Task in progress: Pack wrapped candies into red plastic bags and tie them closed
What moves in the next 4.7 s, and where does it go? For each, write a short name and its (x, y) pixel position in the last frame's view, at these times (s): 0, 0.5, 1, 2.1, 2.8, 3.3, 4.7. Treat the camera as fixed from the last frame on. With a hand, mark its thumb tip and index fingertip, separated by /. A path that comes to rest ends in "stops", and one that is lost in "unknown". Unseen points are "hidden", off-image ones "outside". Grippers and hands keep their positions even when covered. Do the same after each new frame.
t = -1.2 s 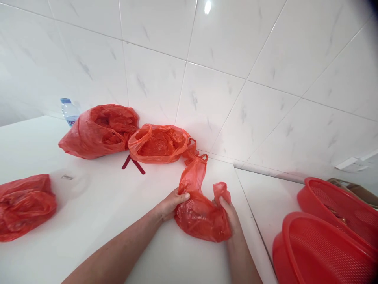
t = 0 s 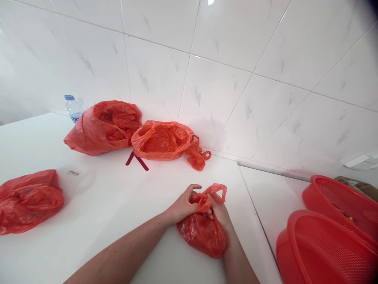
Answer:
red plastic bag with snack packets: (202, 229) (200, 226) (198, 226) (202, 232) (204, 221) (207, 205) (100, 188)
left hand: (207, 208)/(205, 190) (198, 189)/(202, 206) (193, 186)/(196, 192) (200, 211)/(199, 209) (199, 196)/(205, 196) (187, 185)/(192, 189) (101, 193)/(102, 177)

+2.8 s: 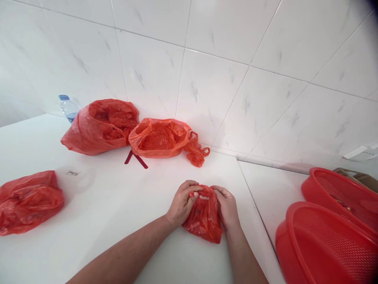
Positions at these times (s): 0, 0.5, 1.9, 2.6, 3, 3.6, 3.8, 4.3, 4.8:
red plastic bag with snack packets: (204, 216) (206, 201) (101, 187) (88, 184) stops
thin red plastic bag: (196, 151) (196, 151) (196, 151) (196, 151) (188, 166) (203, 181) (195, 180) (211, 180) (202, 179)
left hand: (198, 192)/(204, 192) (186, 182)/(191, 185) (100, 192)/(100, 176) (144, 197)/(148, 186) (188, 183)/(178, 164) (191, 175)/(191, 177) (176, 165)/(179, 166) (178, 168)/(175, 162) (185, 182)/(189, 180)
right hand: (215, 191)/(211, 188) (235, 193)/(235, 188) (206, 188)/(206, 183) (192, 173)/(194, 164) (185, 201)/(178, 195) (203, 192)/(202, 192) (215, 188)/(214, 191) (237, 186)/(233, 186) (222, 196)/(221, 184)

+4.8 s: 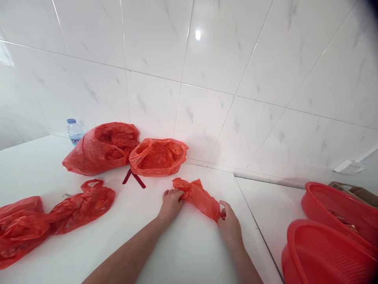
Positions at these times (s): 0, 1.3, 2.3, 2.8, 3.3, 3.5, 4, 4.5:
thin red plastic bag: (200, 198) (206, 209) (212, 215) (208, 210) (212, 218) (216, 221) (214, 221) (202, 219)
left hand: (184, 201)/(187, 199) (180, 189)/(183, 192) (180, 186)/(178, 180) (194, 206)/(194, 205) (197, 219)/(199, 210) (200, 215)/(198, 217) (193, 211)/(197, 200) (201, 219)/(207, 222)
right hand: (221, 216)/(220, 203) (242, 205)/(248, 201) (219, 216)/(221, 215) (215, 217)/(210, 216) (227, 219)/(226, 224) (242, 217)/(231, 219) (232, 212)/(229, 205) (210, 219)/(211, 205)

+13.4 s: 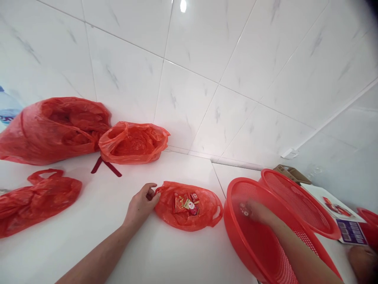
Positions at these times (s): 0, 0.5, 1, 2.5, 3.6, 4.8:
thin red plastic bag: (188, 207) (187, 208) (187, 207) (184, 206) (185, 197) (186, 203)
left hand: (158, 193)/(158, 188) (158, 194)/(158, 189) (158, 194)/(158, 189) (156, 190)/(156, 188) (156, 192)/(153, 180) unknown

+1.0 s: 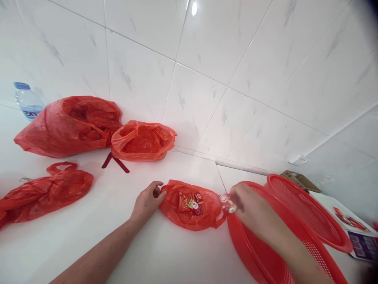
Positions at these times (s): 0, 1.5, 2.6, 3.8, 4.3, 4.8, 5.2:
thin red plastic bag: (191, 207) (189, 205) (190, 197) (191, 203) (191, 200) stops
left hand: (164, 192)/(164, 187) (162, 188)/(162, 186) (162, 190)/(159, 178) unknown

